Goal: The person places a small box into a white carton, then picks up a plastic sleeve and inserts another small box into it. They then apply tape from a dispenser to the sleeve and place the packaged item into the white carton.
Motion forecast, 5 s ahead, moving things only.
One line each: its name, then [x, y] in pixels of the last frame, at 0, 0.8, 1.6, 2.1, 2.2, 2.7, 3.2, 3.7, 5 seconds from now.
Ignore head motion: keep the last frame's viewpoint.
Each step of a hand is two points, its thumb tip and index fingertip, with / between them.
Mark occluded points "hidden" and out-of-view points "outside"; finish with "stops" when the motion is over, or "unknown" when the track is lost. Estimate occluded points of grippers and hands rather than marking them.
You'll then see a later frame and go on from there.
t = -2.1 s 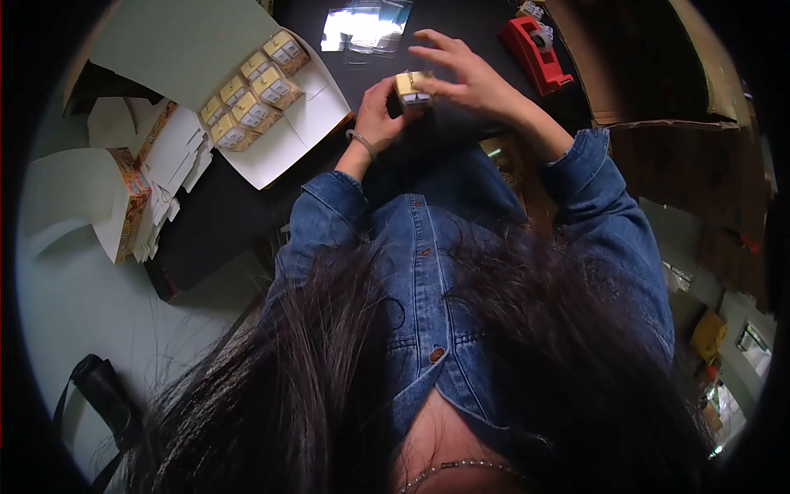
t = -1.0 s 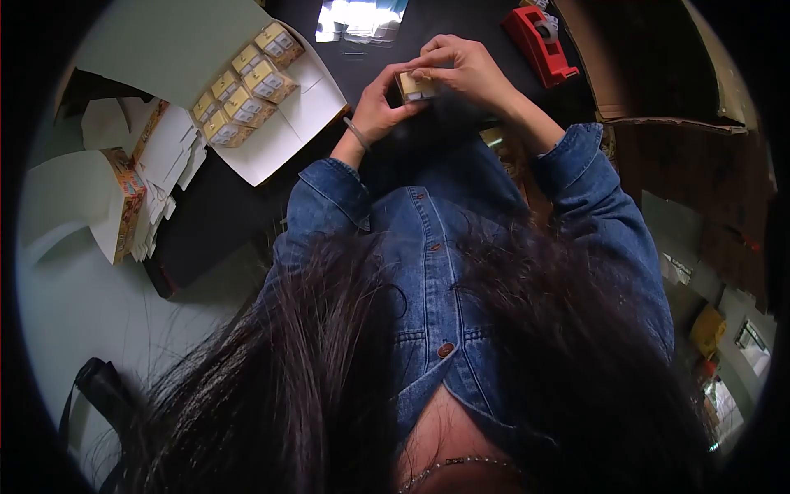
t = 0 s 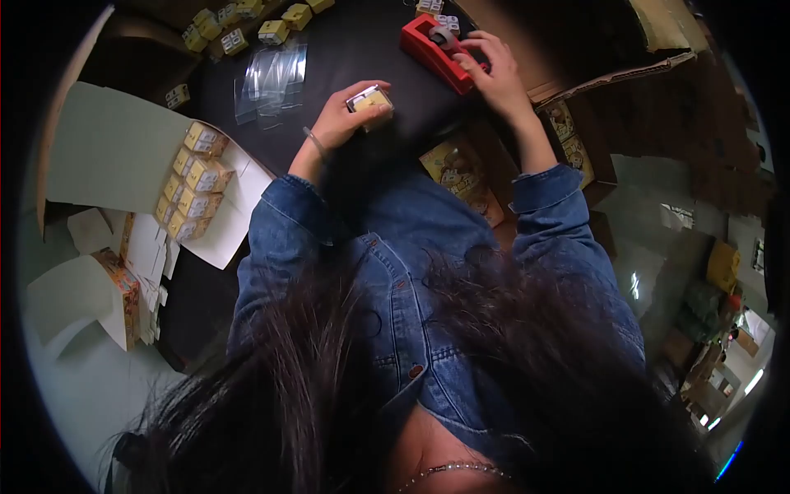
clear sleeve pack of yellow boxes: [370, 106] [440, 85] [429, 80] [440, 83] [441, 82] [405, 105] [223, 160] [214, 153] [214, 153]
clear plastic sleeve: hidden hidden hidden hidden hidden hidden hidden [260, 76] [316, 170]
left hand: [391, 106]/[389, 81] [450, 78]/[452, 67] [439, 74]/[434, 50] [447, 78]/[455, 67] [448, 77]/[455, 66] [383, 85]/[398, 82] [269, 209]/[258, 203] [274, 207]/[262, 199] [326, 194]/[334, 144]
right hand: [453, 66]/[456, 47] [471, 95]/[463, 93] [456, 71]/[463, 51] [483, 94]/[474, 94] [472, 96]/[462, 93] [419, 147]/[423, 115] [228, 153]/[203, 136] [248, 96]/[268, 49] [321, 137]/[311, 116]

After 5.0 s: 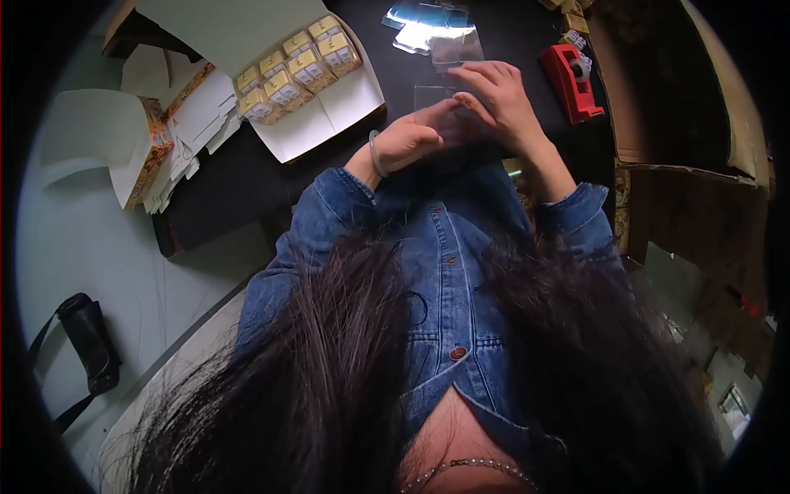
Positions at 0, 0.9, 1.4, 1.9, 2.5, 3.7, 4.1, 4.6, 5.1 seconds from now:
clear plastic sleeve: [444, 114] [467, 113] [457, 114] [451, 105] [445, 85] [449, 139] [442, 91] [430, 86] [452, 110]
small yellow box: hidden hidden hidden hidden hidden [465, 96] [541, 89] [470, 88] [422, 106]
left hand: [442, 139]/[467, 102] [468, 142]/[450, 67] [465, 137]/[461, 84] [470, 127]/[449, 79] [441, 73]/[444, 67] [452, 78]/[479, 108] [395, 73]/[428, 77] [384, 79]/[398, 61] [396, 94]/[405, 66]
right hand: [466, 89]/[469, 66] [468, 103]/[458, 96] [471, 88]/[456, 77] [462, 103]/[452, 92] [457, 94]/[454, 49] [488, 115]/[475, 60] [558, 99]/[525, 59] [472, 107]/[491, 68] [442, 135]/[439, 107]

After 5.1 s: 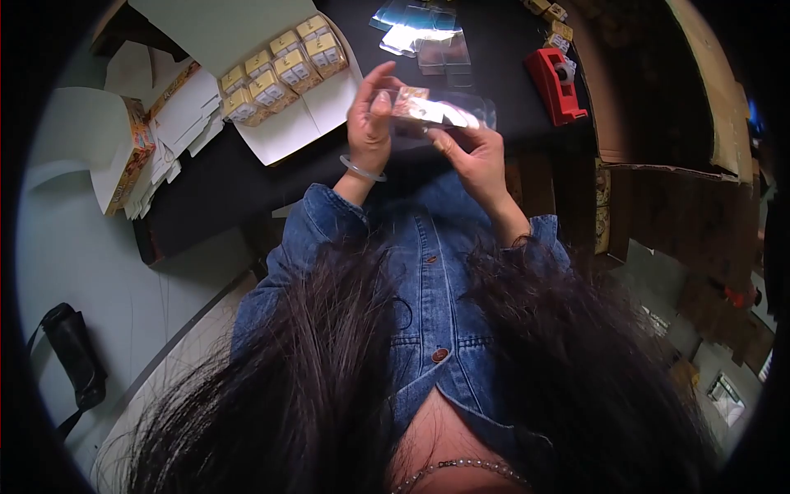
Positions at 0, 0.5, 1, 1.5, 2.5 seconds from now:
clear plastic sleeve: [442, 112] [428, 93] [429, 89] [433, 111] [433, 110]
small yellow box: [412, 107] [419, 111] [418, 93] hidden hidden
small yellow box: outside outside outside [435, 104] [433, 104]
left hand: [388, 95]/[396, 67] [423, 116]/[415, 90] [428, 109]/[405, 81] [436, 128]/[430, 93] [437, 131]/[430, 98]
right hand: [432, 137]/[429, 109] [471, 60]/[468, 58] outside [448, 120]/[431, 83] [444, 103]/[437, 97]

